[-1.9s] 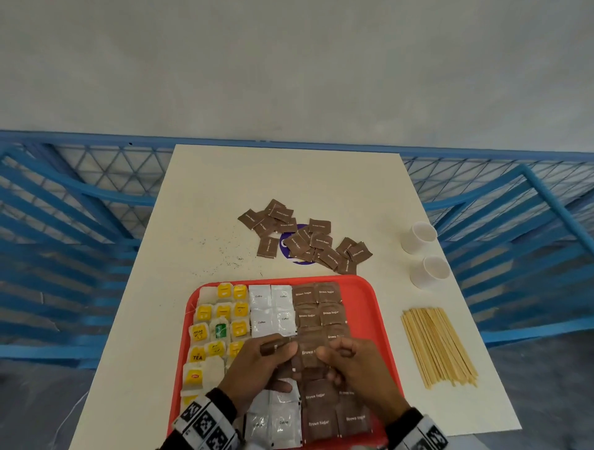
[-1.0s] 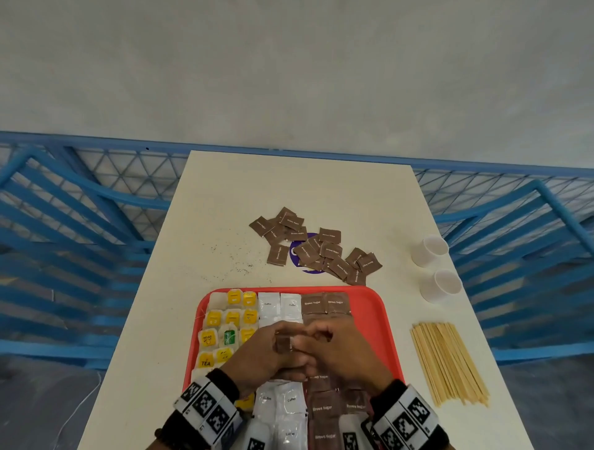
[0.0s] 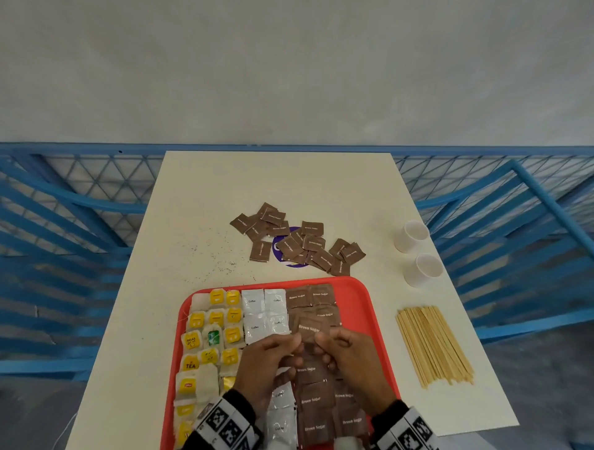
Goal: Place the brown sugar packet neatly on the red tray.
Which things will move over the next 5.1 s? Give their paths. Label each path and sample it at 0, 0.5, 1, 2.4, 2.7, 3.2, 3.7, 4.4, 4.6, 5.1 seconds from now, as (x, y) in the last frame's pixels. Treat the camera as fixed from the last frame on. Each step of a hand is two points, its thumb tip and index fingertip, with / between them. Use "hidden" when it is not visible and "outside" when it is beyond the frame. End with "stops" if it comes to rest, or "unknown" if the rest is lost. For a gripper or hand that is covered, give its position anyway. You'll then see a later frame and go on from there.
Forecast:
brown sugar packet: (311, 329) (328, 318) stops
bunch of brown sugar packets: (304, 247) (304, 247) (304, 247) (307, 245) (300, 246) (299, 241) (300, 240) (269, 256) (265, 264) (286, 282)
left hand: (301, 340)/(302, 345) (311, 325)/(313, 314) (310, 323)/(310, 314) (264, 260)/(263, 246) (265, 260)/(264, 242) (292, 244)/(283, 243) (290, 243)/(279, 234) (256, 229)/(289, 236) (261, 244)/(273, 248) (282, 274)/(285, 290)
right hand: (316, 334)/(317, 349) (335, 317)/(343, 326) (331, 312)/(341, 310) (318, 253)/(322, 251) (313, 271)/(315, 259) (316, 245)/(318, 246) (311, 243)/(314, 240) (262, 264)/(262, 243) (259, 274)/(276, 250) (297, 274)/(298, 271)

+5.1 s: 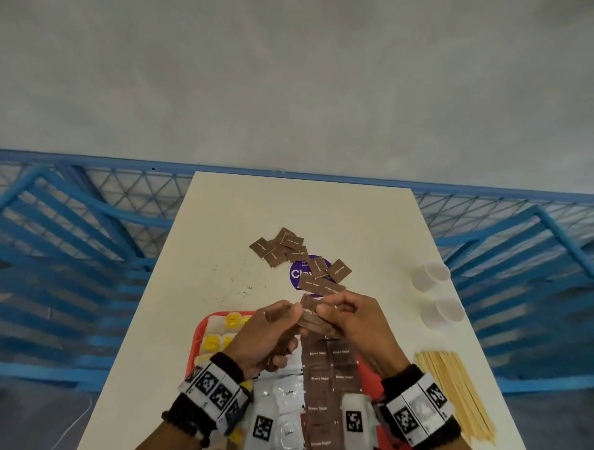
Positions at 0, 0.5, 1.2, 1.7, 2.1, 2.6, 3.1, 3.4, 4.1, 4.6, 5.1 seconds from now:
bunch of brown sugar packets: (308, 316) (286, 321) (303, 300) (259, 364) (262, 375) (282, 360) (293, 369) (297, 332) (277, 391) (289, 391) (288, 409)
brown sugar packet: hidden (324, 341) (341, 307) (322, 376) (316, 380) stops
brown sugar packet: hidden hidden hidden hidden hidden (318, 368) (339, 350) (340, 353) (347, 376) hidden hidden
left hand: (304, 307)/(305, 323) (311, 324)/(301, 339) (327, 301)/(324, 306) (279, 360)/(276, 379) (279, 380)/(280, 380) (309, 358)/(299, 369) (322, 361)/(321, 379) (325, 333)/(317, 346) (283, 342)/(301, 367) (295, 335)/(323, 364) (307, 351)/(326, 383)
right hand: (318, 308)/(320, 305) (320, 331)/(324, 331) (356, 297)/(353, 308) (336, 372)/(337, 377) (327, 374)/(342, 383) (324, 351)/(321, 360) (340, 342)/(343, 359) (345, 334)/(347, 339) (356, 373)/(359, 378) (314, 367)/(321, 372) (304, 371)/(306, 389)

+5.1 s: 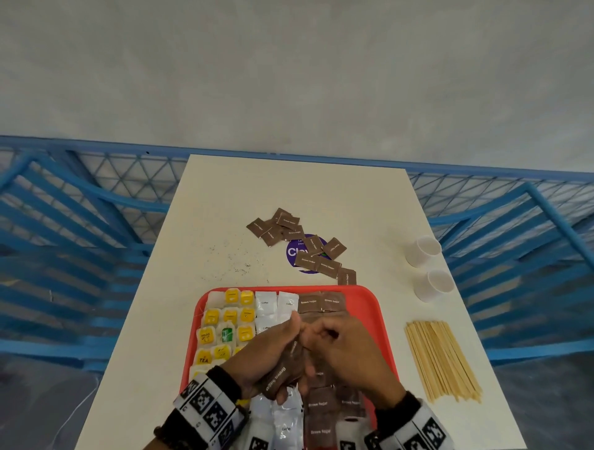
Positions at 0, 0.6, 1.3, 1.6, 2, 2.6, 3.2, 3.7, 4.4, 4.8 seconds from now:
bunch of brown sugar packets: (286, 366) (283, 368) (280, 341) (289, 351) (288, 333) (247, 370) (286, 336) (279, 320) (277, 315) (279, 330)
brown sugar packet: hidden (313, 329) (313, 326) (318, 317) (322, 321) (317, 373) hidden hidden hidden hidden
brown sugar packet: hidden hidden hidden hidden hidden hidden hidden (305, 338) (316, 318) (337, 322)
left hand: (303, 314)/(321, 343) (305, 323)/(315, 351) (304, 311)/(301, 323) (307, 309)/(309, 317) (311, 306)/(307, 310) (269, 338)/(271, 347) (282, 298)/(294, 303) (307, 320)/(303, 330) (303, 303)/(299, 317) (323, 309)/(322, 321)
right hand: (301, 332)/(303, 348) (310, 334)/(313, 337) (328, 314)/(338, 342) (323, 320)/(324, 325) (334, 321)/(334, 327) (328, 375)/(334, 383) (286, 343)/(299, 372) (310, 341)/(335, 358) (318, 332)/(321, 346) (343, 319)/(340, 319)

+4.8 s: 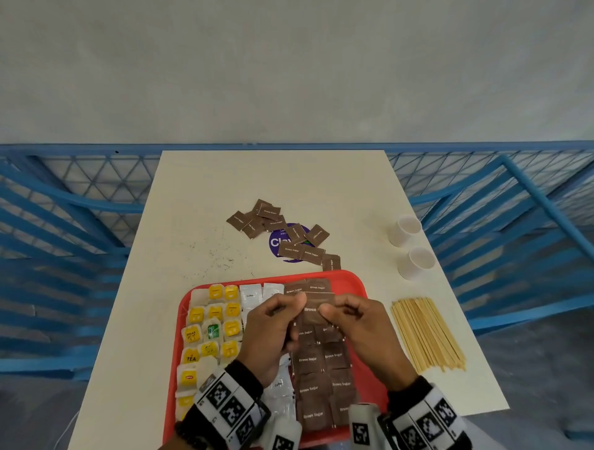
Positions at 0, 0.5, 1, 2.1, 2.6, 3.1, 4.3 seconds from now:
bunch of brown sugar packets: (261, 322) (265, 339) (269, 356) (252, 334) (258, 351) (273, 340) (284, 342)
brown sugar packet: (316, 309) (337, 354) stops
brown sugar packet: hidden hidden hidden (291, 329) (294, 327) (312, 332) (312, 391)
left hand: (304, 297)/(304, 309) (308, 369)/(305, 357) (266, 305)/(302, 327) (281, 326)/(273, 347) (278, 315)/(280, 344) (300, 335)/(295, 352) (295, 340)/(303, 347)
right hand: (323, 305)/(321, 305) (342, 350)/(343, 355) (327, 329)/(335, 337) (298, 301)/(298, 321) (315, 329)/(314, 335) (322, 325)/(317, 334) (301, 338)/(303, 347)

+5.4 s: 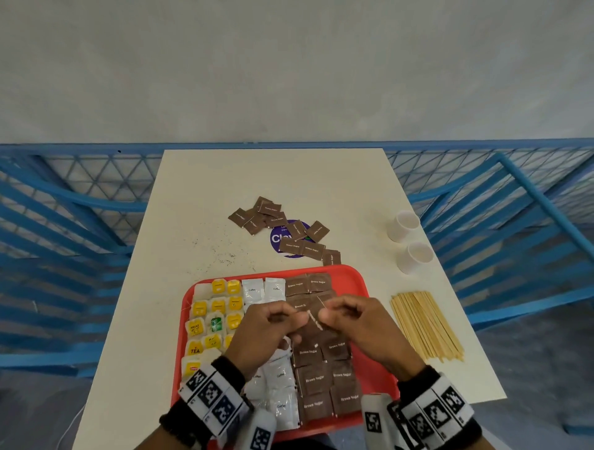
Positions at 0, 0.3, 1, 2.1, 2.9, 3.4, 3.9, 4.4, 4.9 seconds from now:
brown sugar packet: (315, 320) (335, 343) (343, 374) hidden hidden hidden hidden hidden hidden
bunch of brown sugar packets: (259, 215) (259, 215) (259, 215) (257, 210) (252, 208) (248, 221) (281, 206) (257, 218) (240, 264)
left hand: (307, 315)/(304, 324) (316, 351)/(310, 362) (325, 391)/(321, 371) (239, 213)/(245, 197) (243, 232)/(241, 215) (244, 239)/(238, 224) (238, 217)/(232, 215) (257, 223)/(248, 229) (226, 230)/(269, 241)
right hand: (322, 312)/(323, 316) (345, 339)/(349, 351) (351, 364)/(361, 370) (317, 234)/(317, 231) (270, 215)/(275, 211) (255, 230)/(255, 223) (286, 208)/(293, 211) (263, 215)/(270, 216) (245, 257)/(246, 254)

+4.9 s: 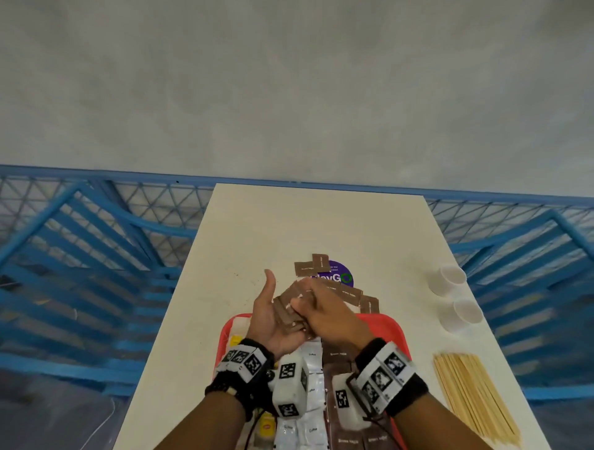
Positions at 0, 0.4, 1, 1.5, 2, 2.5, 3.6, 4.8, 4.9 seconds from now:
bunch of brown sugar packets: (291, 308) (296, 319) (305, 331) (321, 343) (308, 349) (324, 384) (314, 405) (355, 396) (354, 406)
brown sugar packet: hidden hidden (332, 296) (351, 356) (342, 334) (359, 386) outside stops
brown sugar packet: hidden hidden hidden hidden hidden hidden (319, 391) (384, 407) (387, 426)
left hand: (277, 270)/(317, 286) (289, 281)/(329, 295) (320, 329)/(325, 304) (342, 349)/(335, 352) (326, 340)/(316, 340) (346, 391)/(338, 396) (320, 360)/(340, 361) (375, 397)/(366, 412) (369, 414)/(359, 428)
right hand: (293, 299)/(293, 296) (289, 307)/(293, 301) (342, 283)/(339, 299) (344, 339)/(361, 354) (349, 352)/(354, 360) (360, 372)/(358, 370) (341, 380)/(340, 388) (388, 393)/(388, 392) (392, 411)/(392, 411)

